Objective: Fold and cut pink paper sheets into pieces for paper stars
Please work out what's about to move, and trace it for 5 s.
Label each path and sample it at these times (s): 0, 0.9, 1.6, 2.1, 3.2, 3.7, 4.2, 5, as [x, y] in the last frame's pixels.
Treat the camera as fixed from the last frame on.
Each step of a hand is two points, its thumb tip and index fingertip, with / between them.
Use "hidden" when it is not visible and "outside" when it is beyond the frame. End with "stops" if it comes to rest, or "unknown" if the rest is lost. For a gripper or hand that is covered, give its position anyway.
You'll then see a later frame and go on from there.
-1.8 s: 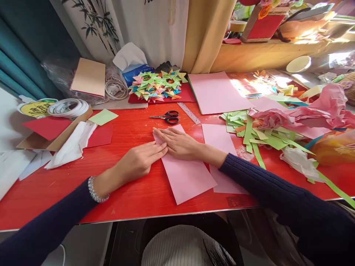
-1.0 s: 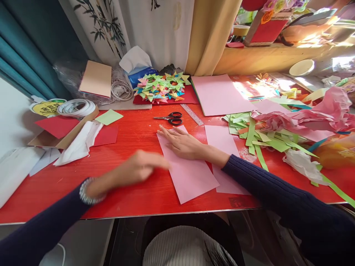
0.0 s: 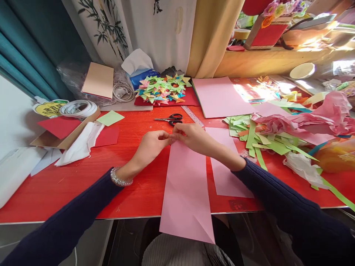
creased pink square paper sheet: [187, 183] [178, 185] [199, 159] [190, 167] [190, 172] [201, 161] [197, 167] [201, 151]
narrow pink paper offcut: [226, 160] [226, 160] [226, 160] [233, 171] [236, 178] [241, 178] [240, 184] [249, 190]
left hand: [179, 137]/[175, 139] [174, 140]/[170, 145] [176, 185]/[175, 192] [190, 128]/[187, 131] [187, 131]/[184, 130] [188, 145]/[187, 148] [185, 134]/[182, 134] [177, 210]/[174, 216]
right hand: [174, 134]/[175, 139] [174, 137]/[183, 142] [199, 114]/[198, 119] [185, 122]/[191, 130] [183, 125]/[189, 133] [195, 117]/[195, 123] [188, 121]/[193, 128] [205, 110]/[204, 117]

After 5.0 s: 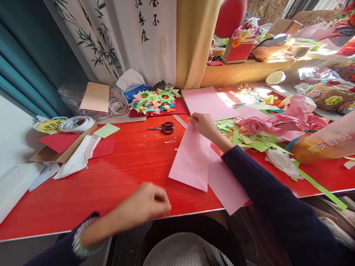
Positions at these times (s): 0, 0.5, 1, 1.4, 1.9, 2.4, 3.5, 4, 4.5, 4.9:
creased pink square paper sheet: [192, 155] [186, 169] [201, 161] [197, 169] [197, 172] [197, 159] [196, 164] [191, 176] [197, 169] [186, 168]
left hand: [170, 210]/[168, 217] [181, 133]/[177, 136] [187, 165]/[184, 169] [180, 168]/[182, 173] [183, 137]/[178, 143] [199, 235]/[196, 242] [185, 250]/outside [180, 140]/[176, 146] [186, 233]/[190, 234] [185, 210]/[179, 181]
right hand: [192, 118]/[192, 123] [180, 128]/[184, 135] [189, 121]/[189, 126] [179, 129]/[184, 134] [179, 131]/[182, 137] [189, 119]/[192, 126] [183, 127]/[184, 132] [173, 134]/[177, 139] [177, 130]/[183, 135] [195, 140]/[193, 140]

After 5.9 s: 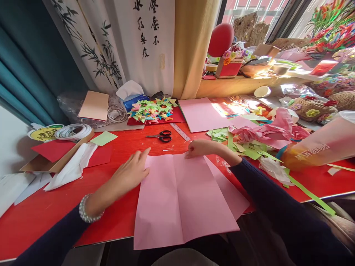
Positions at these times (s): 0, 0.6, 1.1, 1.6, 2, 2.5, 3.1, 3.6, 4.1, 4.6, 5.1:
creased pink square paper sheet: [179, 196] [179, 192] [174, 187] [177, 187] [175, 188] [175, 188] [174, 187] [169, 182] [170, 188] [166, 196] [166, 197]
small clear pink ruler: [180, 132] [177, 132] [183, 128] [166, 161] [165, 162] [167, 164] [169, 166] [181, 161] [176, 159] [181, 170] [181, 170]
left hand: [147, 164]/[148, 147] [174, 185]/[171, 157] [167, 176]/[163, 154] [170, 175]/[160, 152] [167, 175]/[158, 151] [148, 157]/[143, 156] [147, 155]/[142, 159] [140, 153]/[140, 151] [147, 160]/[148, 157] [152, 159]/[151, 159] [159, 157]/[156, 160]
right hand: [188, 156]/[197, 151] [181, 138]/[186, 138] [192, 129]/[189, 126] [178, 167]/[174, 156] [169, 172]/[166, 147] [171, 164]/[164, 151] [171, 166]/[164, 153] [187, 152]/[181, 146] [174, 170]/[168, 162] [164, 153]/[161, 157] [159, 155]/[159, 160]

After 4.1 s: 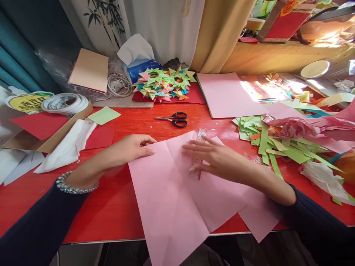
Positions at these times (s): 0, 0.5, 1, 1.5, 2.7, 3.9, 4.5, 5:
creased pink square paper sheet: [184, 186] [181, 198] [181, 201] [179, 200] [155, 177] [178, 147] [173, 160] [182, 161]
narrow pink paper offcut: [251, 201] [251, 201] [251, 201] [251, 201] [236, 176] [242, 181] stops
small clear pink ruler: [198, 154] [204, 170] [204, 170] [204, 170] [213, 144] hidden hidden hidden
left hand: [156, 150]/[157, 145] [164, 149]/[161, 148] [174, 147]/[169, 151] [173, 145]/[169, 148] [140, 139]/[141, 138] [143, 120]/[140, 120] [137, 118]/[138, 119] [203, 141]/[202, 143]
right hand: [191, 166]/[182, 154] [179, 142]/[175, 147] [173, 145]/[172, 150] [171, 144]/[171, 148] [221, 138]/[217, 127] [205, 108]/[204, 89] [208, 146]/[203, 148] [210, 140]/[209, 149]

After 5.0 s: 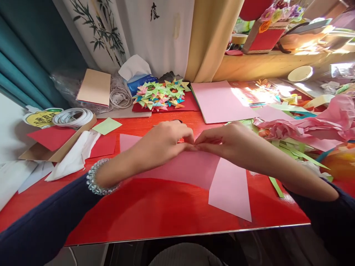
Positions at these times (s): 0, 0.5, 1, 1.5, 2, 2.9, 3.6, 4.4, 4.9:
creased pink square paper sheet: [175, 164] [192, 177] [175, 177] [197, 175] [192, 183] [190, 190] [177, 191] [178, 138] [170, 180]
right hand: [198, 145]/[198, 152] [230, 151]/[236, 158] [202, 149]/[208, 154] [228, 143]/[238, 152] [216, 153]/[214, 153] [209, 164]/[207, 159] [215, 176]/[205, 171] [217, 132]/[208, 135] [212, 169]/[192, 171]

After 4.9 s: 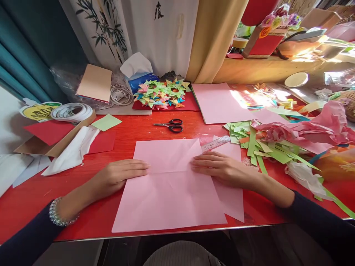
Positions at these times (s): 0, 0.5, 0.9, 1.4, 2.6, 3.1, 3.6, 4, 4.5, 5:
creased pink square paper sheet: [170, 177] [170, 154] [170, 154] [171, 156] [172, 193] [180, 209] [181, 209] [183, 207] [186, 207] [186, 207]
narrow pink paper offcut: [227, 180] [227, 180] [227, 180] [227, 180] [236, 170] stops
left hand: [135, 172]/[149, 172] [139, 167]/[137, 169] [142, 166]/[134, 175] [135, 167]/[136, 169] [164, 179]/[169, 158] [170, 198]/[179, 165] [171, 197]/[173, 163] [174, 197]/[173, 163] stops
right hand: [211, 168]/[192, 169] [203, 164]/[201, 170] [201, 160]/[213, 169] [207, 163]/[202, 166] [198, 189]/[196, 159] [193, 184]/[193, 149] [182, 184]/[179, 160] [182, 183]/[178, 161] stops

